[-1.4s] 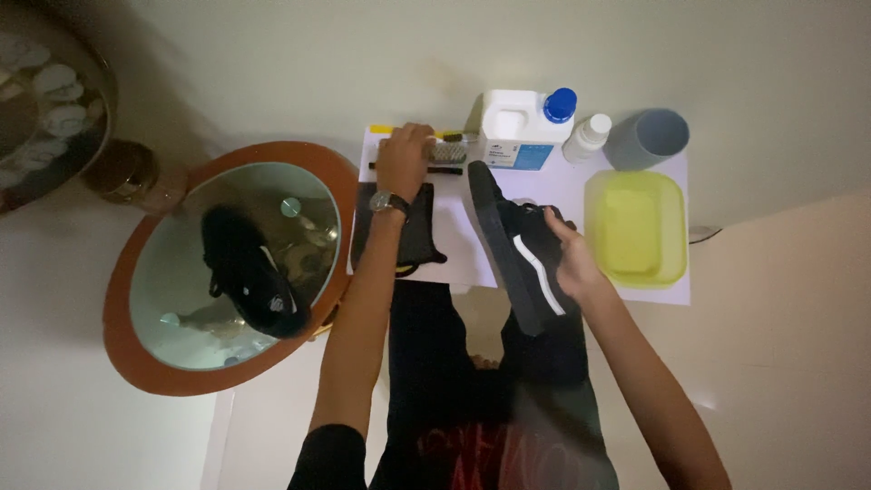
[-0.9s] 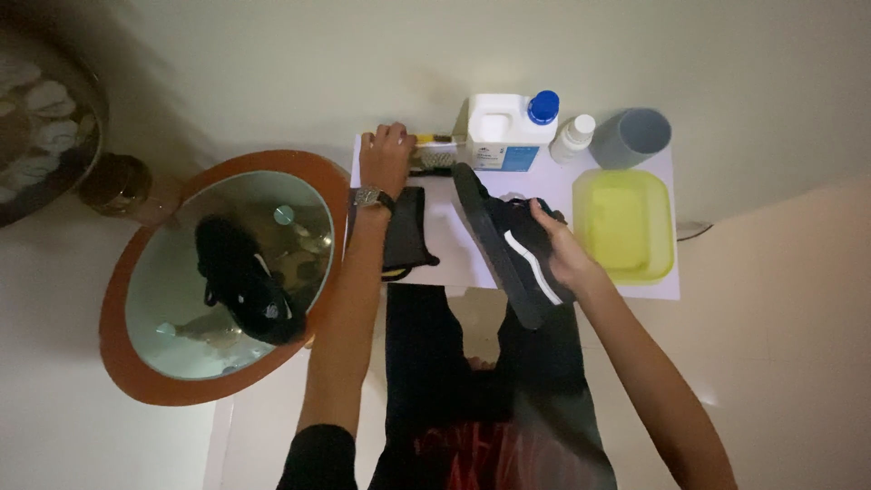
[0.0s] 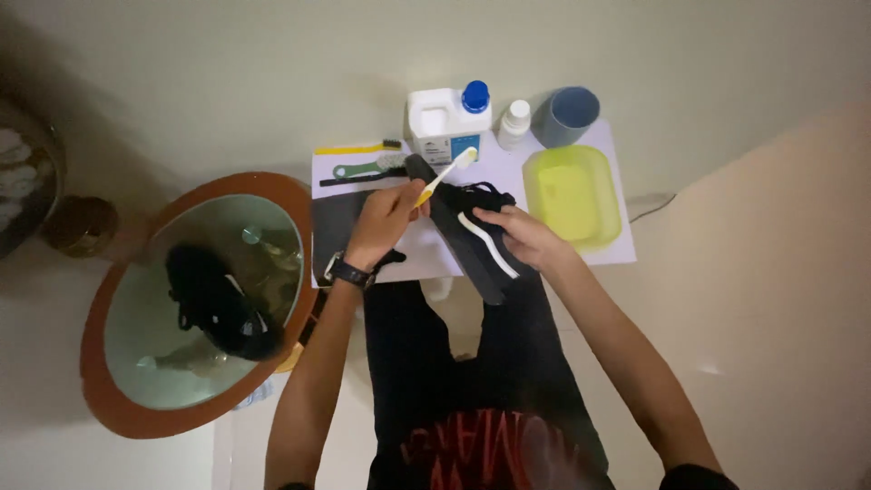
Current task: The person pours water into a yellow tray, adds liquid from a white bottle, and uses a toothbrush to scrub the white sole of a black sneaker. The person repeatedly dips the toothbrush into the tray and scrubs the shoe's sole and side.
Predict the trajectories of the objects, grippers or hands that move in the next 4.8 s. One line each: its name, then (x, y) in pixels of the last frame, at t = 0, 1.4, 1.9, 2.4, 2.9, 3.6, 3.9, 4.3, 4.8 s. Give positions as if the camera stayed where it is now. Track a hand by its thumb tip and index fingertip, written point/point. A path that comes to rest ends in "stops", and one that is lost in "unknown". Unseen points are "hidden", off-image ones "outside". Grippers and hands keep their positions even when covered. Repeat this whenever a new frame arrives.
yellow and white toothbrush: (434, 185) (477, 183) (470, 184) (469, 182) (532, 170) (539, 194) (535, 204) (543, 188) (538, 204)
left hand: (421, 181)/(425, 217) (461, 176)/(468, 209) (453, 179)/(461, 208) (453, 176)/(457, 205) (523, 171)/(515, 172) (528, 192)/(529, 188) (527, 194)/(528, 191) (538, 182)/(537, 173) (530, 190)/(536, 190)
right hand: (468, 209)/(483, 211) (493, 159)/(483, 180) (488, 156)/(490, 167) (510, 144)/(492, 176) (593, 171)/(580, 178) (607, 210)/(602, 200) (612, 203)/(605, 198) (613, 200)/(611, 178) (614, 194)/(609, 173)

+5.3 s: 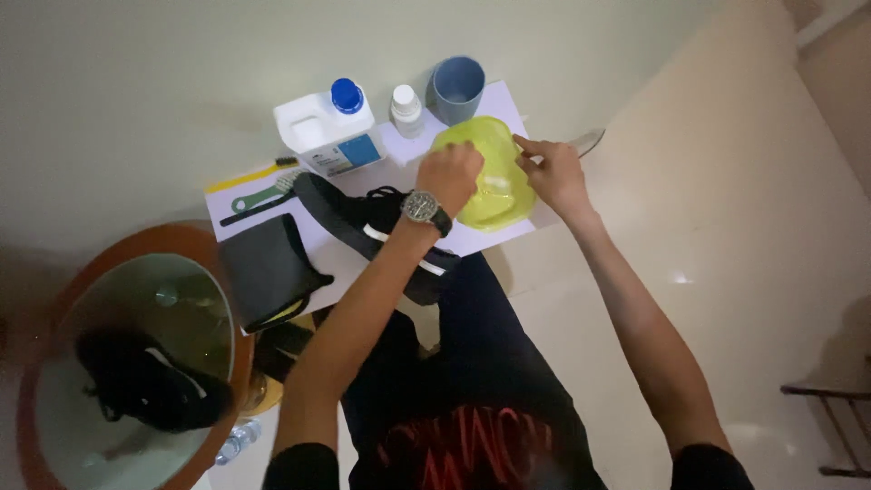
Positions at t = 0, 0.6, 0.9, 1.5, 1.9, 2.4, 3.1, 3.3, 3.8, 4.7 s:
yellow and white toothbrush: (476, 178) (462, 153) (460, 156) (451, 174) (458, 161) (476, 180) (456, 171) (482, 172) (459, 152) (454, 144)
left hand: (471, 180)/(472, 160) (450, 138)/(452, 150) (447, 141)/(451, 152) (446, 166)/(449, 167) (437, 148)/(444, 157) (465, 170)/(463, 172) (442, 159)/(447, 160) (472, 173)/(471, 167) (447, 152)/(449, 152) (461, 141)/(447, 148)
right hand: (523, 158)/(514, 135) (517, 167)/(499, 127) (517, 167)/(502, 131) (521, 168)/(504, 134) (521, 164)/(505, 133) (521, 168)/(506, 132) (522, 165)/(505, 130) (512, 161)/(506, 125) (498, 186)/(507, 141) (483, 229)/(515, 142)

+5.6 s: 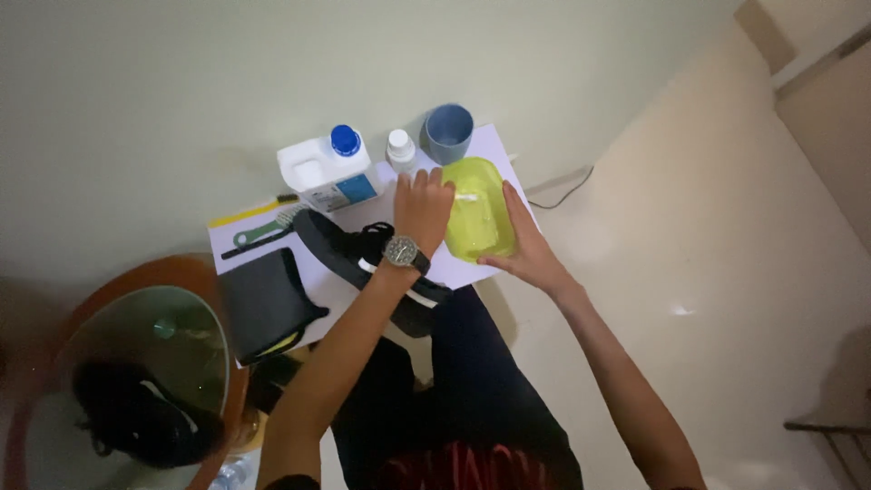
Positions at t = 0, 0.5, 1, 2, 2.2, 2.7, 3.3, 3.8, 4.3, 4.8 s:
black sneaker with white stripe: (361, 261) (361, 261) (361, 261) (361, 261) (361, 261) (361, 261) (361, 261) (361, 261) (321, 303) (272, 304)
yellow and white toothbrush: (453, 197) (443, 203) (440, 193) (447, 189) (448, 216) (469, 206) (427, 193) (414, 194) (327, 262) (354, 306)
left hand: (447, 192)/(447, 194) (433, 203)/(434, 198) (432, 186)/(434, 186) (438, 184)/(442, 181) (442, 207)/(441, 204) (466, 205)/(466, 197) (417, 191)/(406, 198) (404, 204)/(406, 192) (315, 275)/(316, 263) (346, 312)/(333, 323)
right hand: (474, 265)/(504, 185) (476, 262)/(504, 185) (475, 263)/(504, 186) (495, 231)/(502, 184) (496, 231)/(503, 185) (498, 234)/(504, 188) (490, 218)/(486, 186) (459, 243)/(453, 224) (378, 243)/(363, 249) (393, 215)/(402, 258)

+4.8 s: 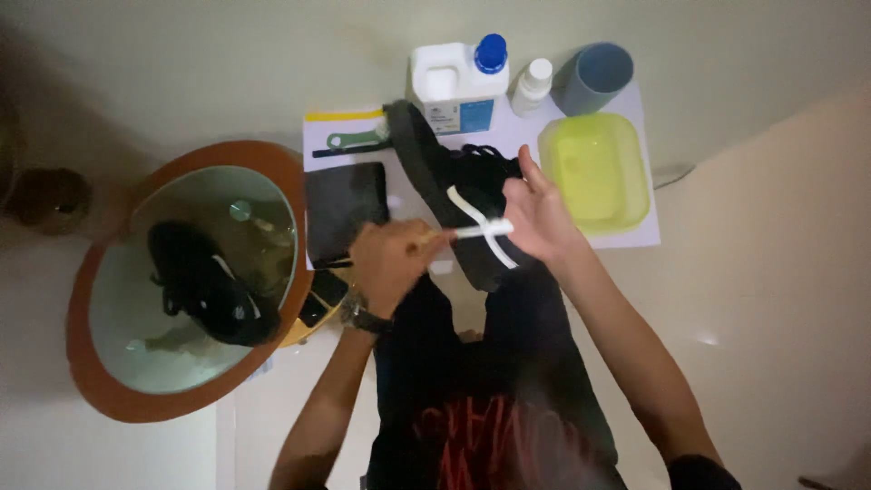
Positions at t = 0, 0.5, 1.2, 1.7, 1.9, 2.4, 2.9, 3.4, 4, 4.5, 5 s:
black sneaker with white stripe: (461, 196) (459, 187) (467, 191) (458, 186) (458, 186) (450, 179) (465, 186) (466, 183) (467, 182) (450, 185) (450, 204)
yellow and white toothbrush: (455, 234) (437, 220) (429, 206) (463, 238) (447, 225) (450, 234) (416, 210) (450, 226) (445, 227) (470, 259) (421, 202)
left hand: (447, 238)/(427, 245) (433, 224)/(404, 239) (427, 214)/(402, 230) (464, 244)/(435, 260) (442, 244)/(431, 241) (445, 243)/(424, 247) (416, 211)/(385, 228) (444, 233)/(425, 238) (443, 232)/(413, 244) (467, 263)/(435, 270) (412, 213)/(396, 228)
right hand: (525, 150)/(519, 200) (542, 140)/(532, 194) (564, 144)/(538, 195) (553, 133)/(523, 188) (551, 132)/(519, 182) (543, 120)/(521, 177) (559, 128)/(531, 190) (566, 122)/(534, 181) (561, 129)/(529, 181) (543, 121)/(513, 180) (508, 140)/(491, 188)

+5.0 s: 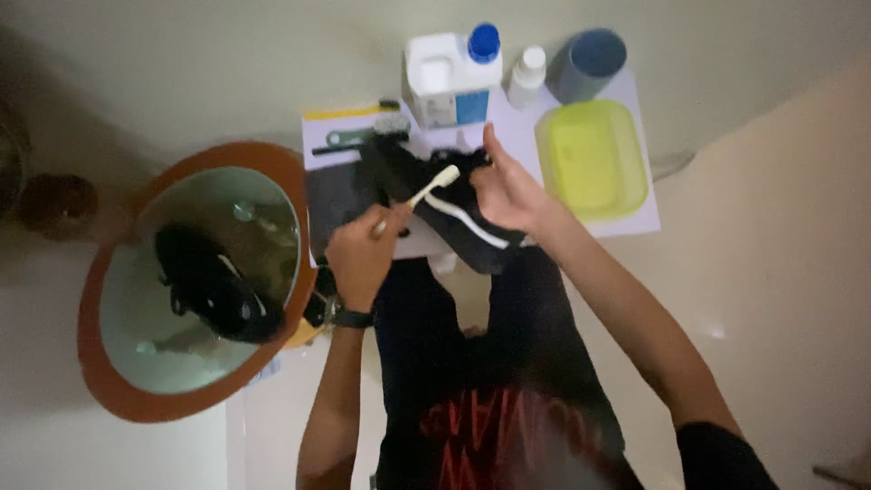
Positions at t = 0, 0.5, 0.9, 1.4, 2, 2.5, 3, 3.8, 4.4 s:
yellow and white toothbrush: (414, 201) (444, 181) (557, 160) (570, 161) (550, 159) (454, 201) (446, 255) (428, 237) (461, 252)
left hand: (405, 214)/(391, 230) (430, 190)/(430, 184) (543, 168)/(547, 159) (565, 166)/(557, 157) (534, 169)/(537, 159) (438, 214)/(431, 214) (444, 255)/(434, 254) (422, 240)/(411, 248) (457, 254)/(441, 263)
right hand: (495, 135)/(482, 184) (519, 123)/(476, 174) (639, 138)/(634, 125) (639, 161)/(632, 136) (647, 157)/(639, 131) (517, 160)/(484, 191) (486, 164)/(461, 182) (507, 159)/(460, 172) (503, 151)/(447, 171)

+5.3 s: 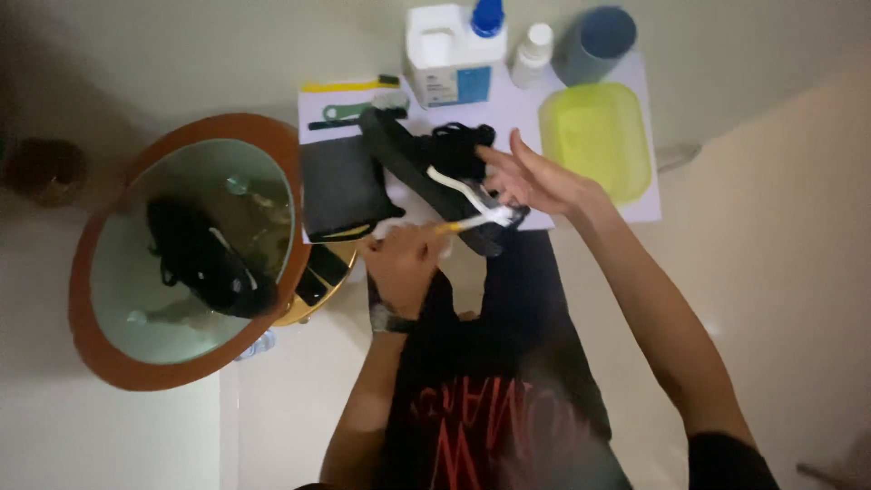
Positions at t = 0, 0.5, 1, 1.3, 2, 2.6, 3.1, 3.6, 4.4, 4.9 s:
black sneaker with white stripe: (444, 178) (447, 180) (448, 176) (443, 178) (446, 177) (447, 173) (460, 167) stops
yellow and white toothbrush: (453, 226) (428, 205) (395, 197) (423, 211) (444, 233) (412, 201) (501, 151) (579, 156) (573, 145) (465, 163)
left hand: (444, 226)/(426, 251) (397, 214)/(394, 230) (379, 202)/(373, 237) (401, 210)/(403, 228) (442, 232)/(433, 232) (440, 222)/(430, 223) (481, 171)/(482, 153) (565, 164)/(573, 143) (557, 146)/(557, 143) (448, 170)/(446, 169)
right hand: (522, 130)/(473, 149) (524, 141)/(482, 155) (525, 144)/(488, 151) (516, 142)/(480, 150) (518, 138)/(488, 146) (527, 134)/(494, 143) (548, 143)/(527, 145) (663, 159)/(662, 136) (651, 154)/(646, 125) (537, 172)/(516, 168)

